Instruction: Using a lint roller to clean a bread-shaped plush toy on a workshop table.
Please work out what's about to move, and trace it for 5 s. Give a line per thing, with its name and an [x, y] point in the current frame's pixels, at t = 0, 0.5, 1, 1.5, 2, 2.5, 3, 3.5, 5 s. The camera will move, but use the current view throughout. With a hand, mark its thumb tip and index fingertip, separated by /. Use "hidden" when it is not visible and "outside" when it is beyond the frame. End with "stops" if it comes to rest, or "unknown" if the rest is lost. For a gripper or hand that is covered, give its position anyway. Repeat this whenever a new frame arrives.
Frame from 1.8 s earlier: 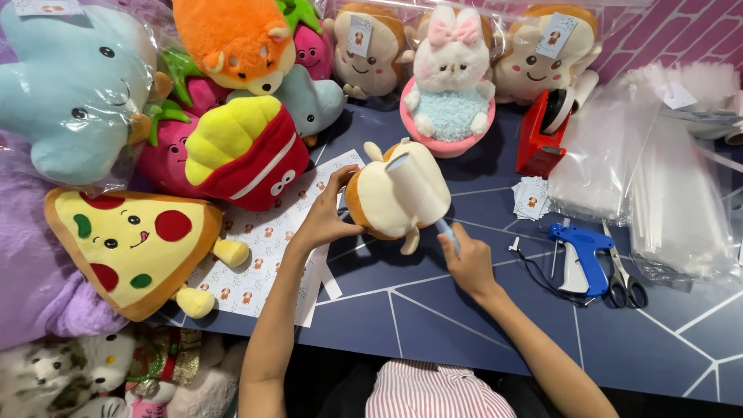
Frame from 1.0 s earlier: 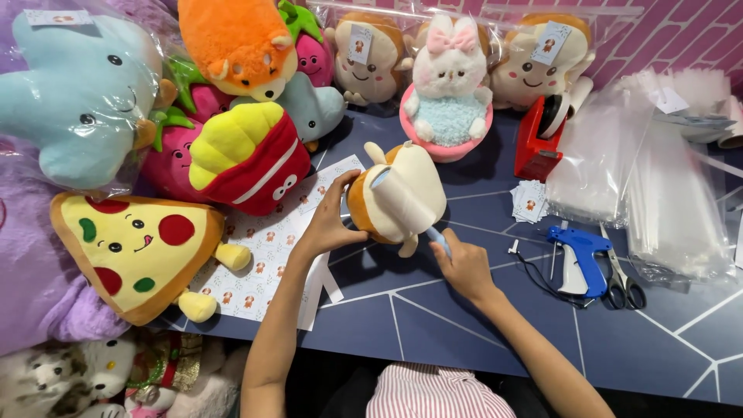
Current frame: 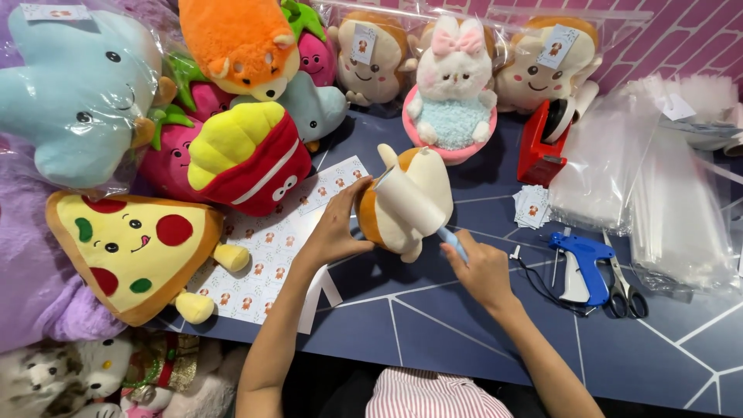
bread-shaped plush toy: [405, 200] [401, 199] [393, 196] [395, 193] [391, 190] [390, 189] [391, 194] stops
lint roller with blue handle: [418, 210] [432, 202] [442, 191] [454, 186] [428, 200] [411, 216] [426, 205] [429, 204] [433, 195]
left hand: [372, 247]/[369, 176] [369, 244]/[368, 176] [359, 237]/[353, 169] [366, 234]/[353, 168] [365, 228]/[351, 171] [361, 225]/[349, 173] [365, 233]/[354, 174] [372, 234]/[352, 165] [374, 240]/[359, 170]
right hand: [443, 246]/[457, 249] [448, 242]/[462, 245] [454, 231]/[461, 242] [462, 224]/[468, 236] [442, 238]/[453, 244] [429, 252]/[444, 250] [445, 243]/[457, 245] [447, 244]/[458, 245] [448, 235]/[458, 241]

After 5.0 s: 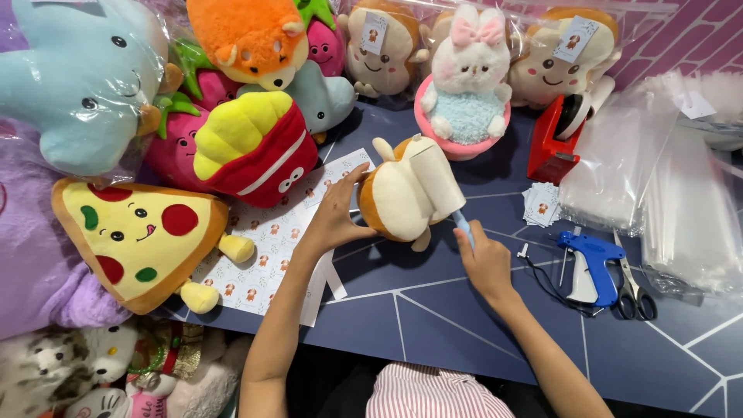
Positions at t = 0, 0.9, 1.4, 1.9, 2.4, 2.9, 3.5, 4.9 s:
lint roller with blue handle: [442, 192] [419, 212] [436, 198] [459, 185] [445, 188] [434, 196] [458, 184] [466, 181]
right hand: [456, 232]/[467, 239] [442, 247]/[453, 252] [452, 238]/[463, 241] [469, 227]/[475, 235] [458, 228]/[469, 233] [449, 234]/[461, 239] [468, 225]/[477, 231] [472, 223]/[481, 230]

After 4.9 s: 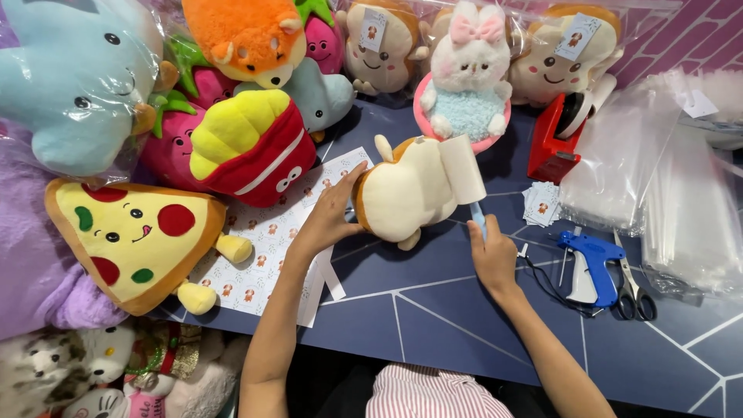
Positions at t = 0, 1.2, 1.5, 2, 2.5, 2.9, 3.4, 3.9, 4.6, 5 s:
bread-shaped plush toy: [405, 189] [402, 189] [401, 188] [399, 187] [398, 191] [387, 178] [397, 183] [394, 179] [391, 177] [388, 181]
lint roller with blue handle: [466, 181] [459, 185] [415, 209] [418, 206] [462, 182] [483, 183] [441, 205] [461, 182] [426, 201] [453, 187]
left hand: [371, 235]/[365, 160] [365, 234]/[361, 160] [365, 233]/[356, 160] [369, 209]/[351, 160] [376, 206]/[340, 171] [362, 211]/[328, 148] [366, 212]/[365, 162] [366, 205]/[376, 168] [363, 203]/[378, 168] [337, 213]/[359, 160]
right hand: [471, 223]/[480, 230] [466, 226]/[470, 237] [433, 245]/[447, 245] [437, 244]/[450, 244] [469, 223]/[476, 232] [485, 227]/[483, 232] [459, 245]/[460, 244] [469, 224]/[474, 234] [445, 239]/[454, 242] [465, 228]/[468, 240]

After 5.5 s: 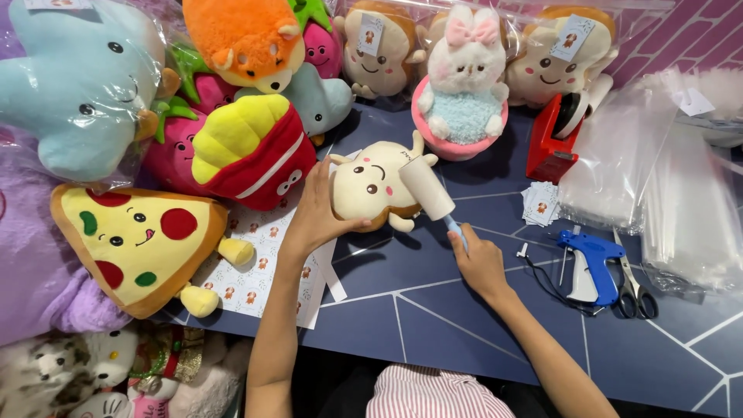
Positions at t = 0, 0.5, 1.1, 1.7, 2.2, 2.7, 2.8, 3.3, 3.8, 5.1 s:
bread-shaped plush toy: [378, 186] [381, 186] [386, 185] [391, 183] stops
lint roller with blue handle: [433, 197] [419, 209] [435, 197] [459, 184] [458, 184] [456, 183] [462, 182] [463, 180] [451, 187] [444, 191]
left hand: [375, 228]/[328, 154] [372, 236]/[342, 155] [369, 238]/[351, 158] [371, 231]/[362, 159] [374, 225]/[366, 163] stops
right hand: [451, 234]/[459, 239] [440, 243]/[453, 247] [451, 233]/[461, 236] [466, 225]/[471, 235] [467, 222]/[467, 235] [467, 220]/[464, 236] [470, 219]/[468, 237] [469, 218]/[470, 234] [460, 227]/[467, 234] [452, 232]/[461, 235]

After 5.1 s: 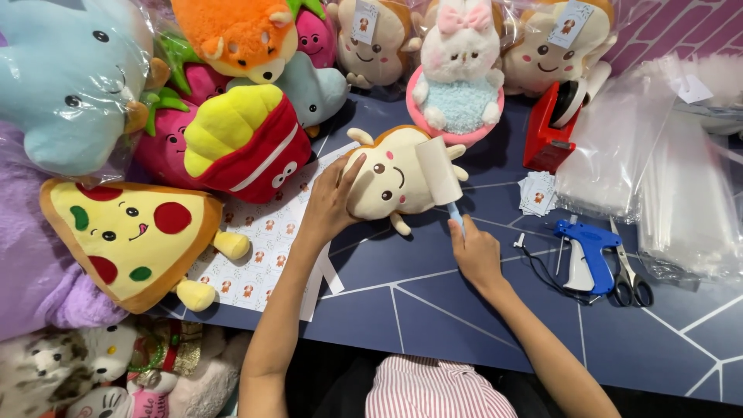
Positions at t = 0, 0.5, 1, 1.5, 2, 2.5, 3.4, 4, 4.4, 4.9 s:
lint roller with blue handle: [442, 182] [429, 189] [435, 185] [434, 186] [435, 185] [427, 192] [450, 178] [445, 181] [439, 186] [418, 198]
left hand: [374, 217]/[366, 155] [374, 218]/[364, 155] [375, 219]/[364, 154] [375, 219]/[366, 154] [375, 221]/[365, 154] [380, 231]/[364, 153] [379, 230]/[358, 151] [380, 233]/[357, 154] [377, 233]/[357, 153] [373, 232]/[353, 154]
right hand: [450, 223]/[459, 227] [442, 230]/[452, 229] [448, 222]/[455, 240] [447, 224]/[453, 234] [450, 221]/[453, 241] [441, 230]/[450, 238] [457, 218]/[463, 230] [454, 222]/[461, 229] [450, 224]/[459, 231] [434, 236]/[443, 237]

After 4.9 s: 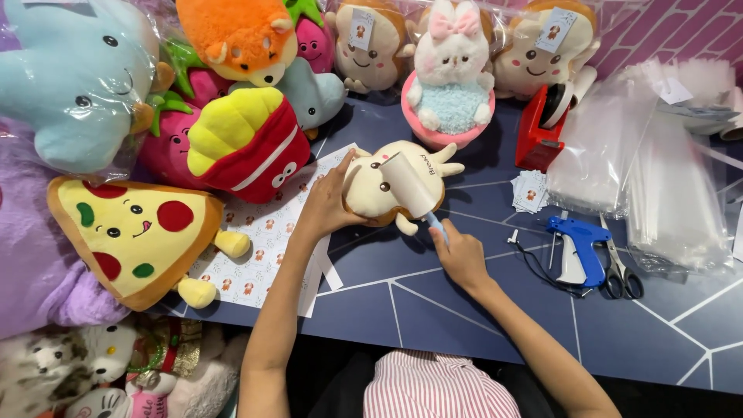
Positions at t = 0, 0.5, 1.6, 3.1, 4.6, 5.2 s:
lint roller with blue handle: [416, 194] [409, 199] [441, 178] [403, 206] [457, 170] [462, 166]
left hand: [372, 226]/[352, 150] [373, 224]/[349, 145] [378, 223]/[348, 144] [375, 224]/[362, 162] [362, 202]/[363, 157] [362, 202]/[363, 157]
right hand: [431, 230]/[440, 232] [426, 236]/[439, 240] [451, 217]/[459, 221] [425, 239]/[436, 236] [464, 211]/[468, 219] [469, 207]/[472, 214]

